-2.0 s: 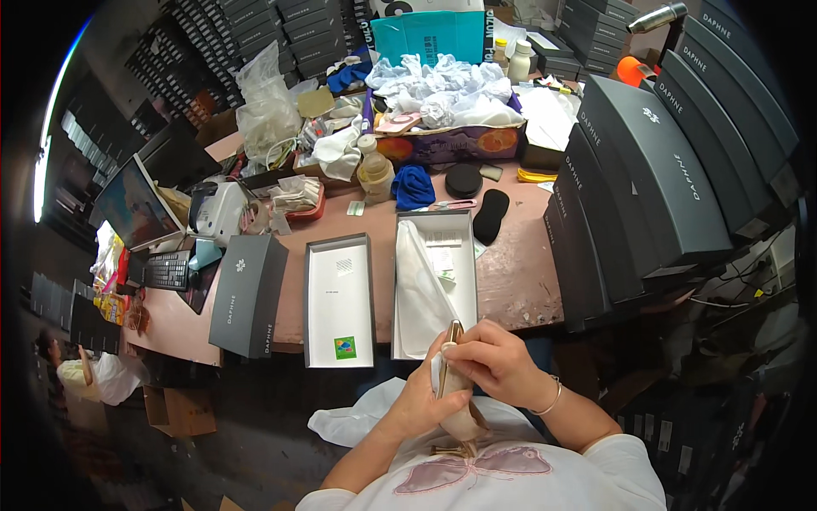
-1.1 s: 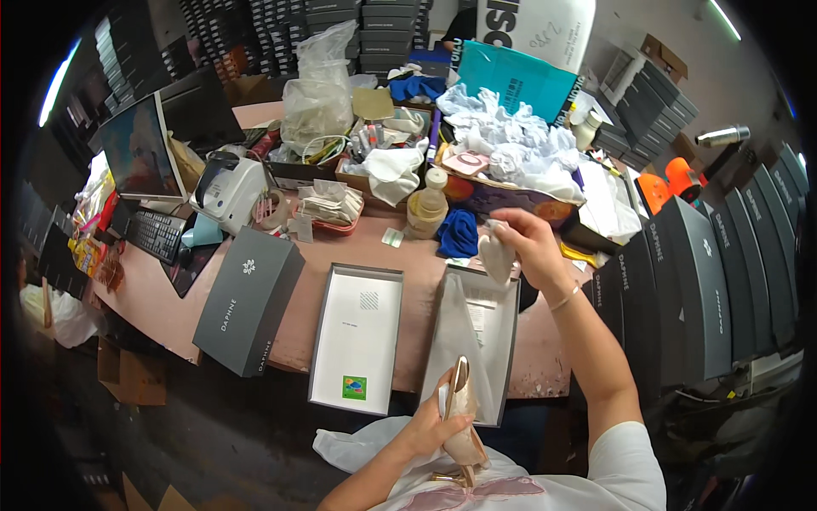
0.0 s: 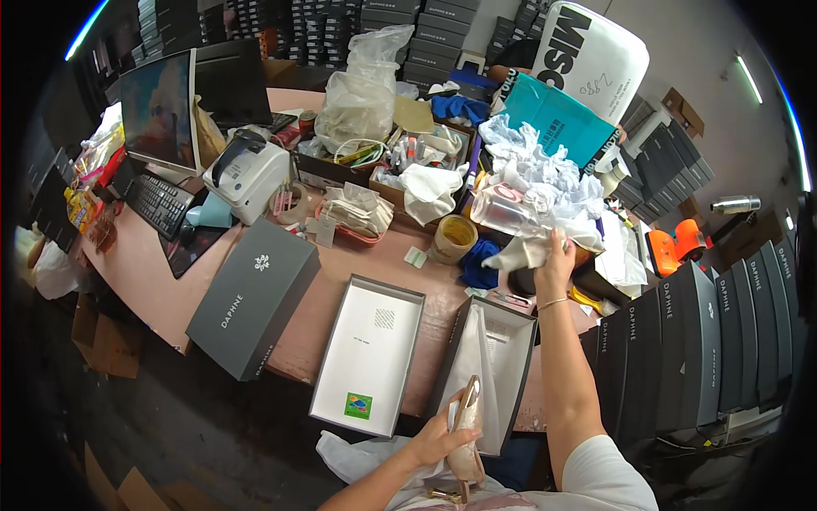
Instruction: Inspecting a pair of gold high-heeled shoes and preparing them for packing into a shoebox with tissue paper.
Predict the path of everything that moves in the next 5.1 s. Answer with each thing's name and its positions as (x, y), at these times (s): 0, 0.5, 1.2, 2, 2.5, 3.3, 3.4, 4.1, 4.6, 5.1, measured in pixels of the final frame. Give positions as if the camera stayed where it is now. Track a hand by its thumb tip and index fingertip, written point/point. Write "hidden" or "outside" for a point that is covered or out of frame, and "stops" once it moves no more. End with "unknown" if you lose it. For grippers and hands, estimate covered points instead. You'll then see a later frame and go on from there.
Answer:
gold high-heeled shoe: (466, 434) (454, 445) (496, 485) (491, 485) (489, 481) (450, 489) (452, 493) (446, 501) (439, 502) (438, 501)
small grey cleaning cloth: (517, 254) (473, 243) (504, 456) (498, 448) (518, 433) (482, 462) (487, 458) (516, 435) hidden hidden
white tissue shoe bag: (364, 455) (363, 466) outside outside outside (460, 500) (458, 501) (469, 494) (462, 497) (458, 497)
clear plastic bottle with white cap: (508, 213) (455, 229) stops
left hand: (474, 433)/(468, 392) (467, 450)/(451, 401) (508, 500)/(502, 436) (507, 500)/(501, 440) (485, 489)/(484, 451) (465, 486)/(467, 439) (468, 487)/(466, 439) (457, 464)/(474, 476) (455, 461)/(471, 459) (458, 470)/(467, 454)
right hand: (546, 226)/(555, 223) (466, 207)/(469, 198) (527, 469)/(533, 464) (521, 468)/(531, 461) (545, 430)/(540, 425) (511, 471)/(517, 463) (511, 463)/(517, 455) (546, 432)/(544, 427) (506, 477)/(515, 468) (506, 487)/(515, 482)

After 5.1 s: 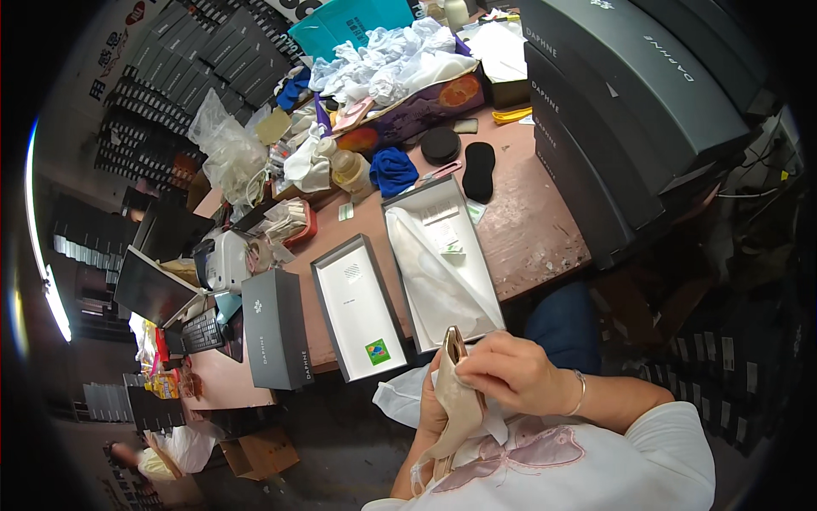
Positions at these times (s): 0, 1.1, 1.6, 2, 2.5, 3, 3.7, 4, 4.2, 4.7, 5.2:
gold high-heeled shoe: (456, 406) (339, 289) stops
gold high-heeled shoe: hidden hidden hidden hidden (412, 287) (501, 225) (458, 373) (429, 357) (427, 352) (420, 341) (421, 367)
white tissue shoe bag: (401, 399) (367, 350) (367, 351) (359, 358) stops
white tissue shoe bag: (429, 271) (429, 271) (432, 272) (406, 274) (396, 352) (348, 288) (433, 242) stops
white paper stuffing wad: hidden hidden hidden hidden hidden (479, 226) (460, 375) (429, 361) (439, 253) hidden hidden
left hand: (453, 366)/(458, 345) (336, 271)/(318, 251) (357, 358)/(324, 340) (412, 344)/(399, 315) (350, 365)/(374, 335) (302, 336)/(316, 314) (429, 337)/(483, 337) (387, 354)/(436, 334) (381, 347)/(436, 329) (392, 358)/(419, 330) (374, 341)/(390, 329)
right hand: (469, 372)/(464, 364) (473, 274)/(463, 258) (443, 287)/(442, 239) (423, 310)/(401, 268) (442, 346)/(414, 320) (520, 242)/(530, 238) (444, 311)/(444, 272) (440, 384)/(427, 352) (445, 275)/(436, 251) (406, 372)/(408, 342) (402, 400)/(414, 369)

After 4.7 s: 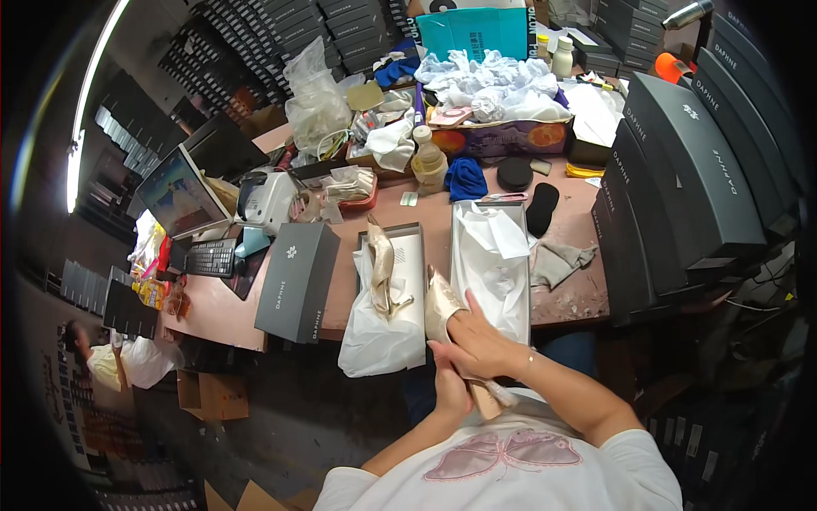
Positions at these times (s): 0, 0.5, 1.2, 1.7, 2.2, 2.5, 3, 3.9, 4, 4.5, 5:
gold high-heeled shoe: (453, 332) (441, 357) (462, 370) (478, 369) (467, 358) (477, 351) (475, 357) (484, 361) (487, 360) (494, 363) (498, 372)
small grey cleaning cloth: (559, 262) (559, 262) (559, 262) (559, 262) (559, 262) (559, 262) (559, 262) (571, 261) (575, 261) (529, 330) (505, 303)
white paper stuffing wad: hidden hidden hidden (493, 277) (472, 345) (474, 341) hidden hidden hidden hidden hidden
left hand: (422, 340)/(451, 324) (408, 319)/(423, 315) (438, 329)/(450, 320) (446, 338)/(477, 329) (458, 350)/(467, 336) (469, 349)/(469, 328) (455, 328)/(469, 318) (474, 340)/(484, 323) (473, 340)/(487, 323) (468, 332)/(499, 324) (481, 344)/(507, 331)
right hand: (435, 355)/(441, 330) (416, 382)/(431, 358) (451, 407)/(448, 366) (496, 283)/(494, 273) (473, 357)/(475, 327) (476, 343)/(476, 296) (578, 275)/(580, 269) (591, 257)/(588, 249) (595, 262)/(590, 255) (519, 325)/(522, 313) (506, 325)/(504, 312)

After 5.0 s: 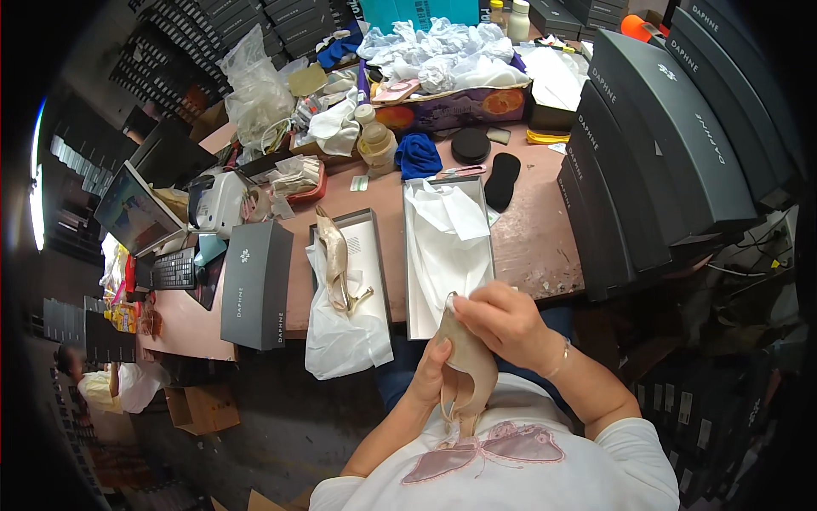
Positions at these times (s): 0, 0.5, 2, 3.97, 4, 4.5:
gold high-heeled shoe: (466, 365) (474, 365) (449, 330) (433, 371) (432, 372) (427, 372)
small grey cleaning cloth: (457, 304) (521, 296) (530, 279) (550, 228) stops
left hand: (443, 340)/(472, 319) (443, 347)/(499, 335) (445, 339)/(452, 315) (429, 356)/(443, 328) (426, 353)/(442, 328) (416, 350)/(442, 331)
right hand: (466, 320)/(461, 307) (481, 318)/(475, 309) (531, 238)/(529, 222) (466, 336)/(446, 309) (464, 345)/(445, 310) (451, 354)/(442, 305)

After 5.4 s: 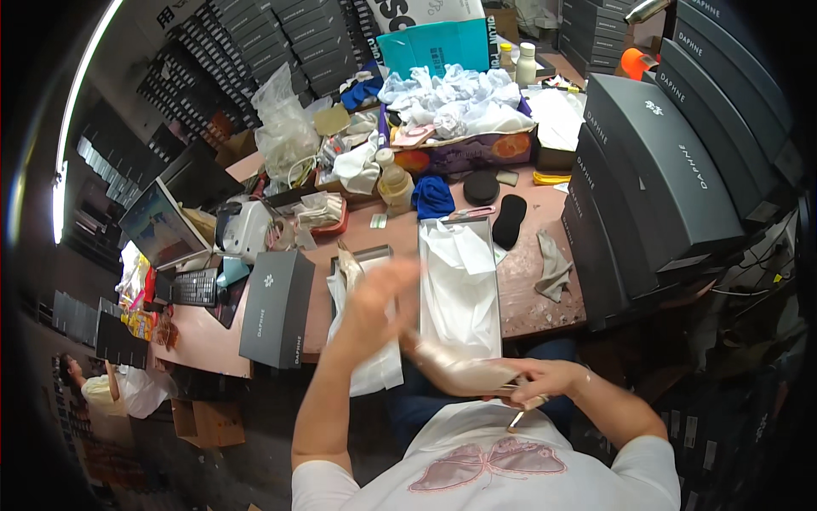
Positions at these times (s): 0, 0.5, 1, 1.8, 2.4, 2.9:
gold high-heeled shoe: (475, 376) (559, 306) (542, 315) (466, 331) (471, 382) (481, 376)
small grey cleaning cloth: (551, 267) (551, 267) (551, 267) (547, 286) (485, 359) (525, 341)
white tissue shoe bag: (458, 268) (445, 173) (432, 223) (429, 275) stops
left hand: (421, 311)/(428, 274) (412, 129)/(415, 123) (465, 245)/(470, 239) (458, 345)/(469, 322) (487, 411)/(487, 389) (493, 405)/(497, 387)
right hand: (514, 404)/(479, 376) (592, 333)/(553, 324) (593, 337)/(547, 337) (537, 246)/(538, 240) (487, 375)/(480, 365) (525, 296)/(518, 289)

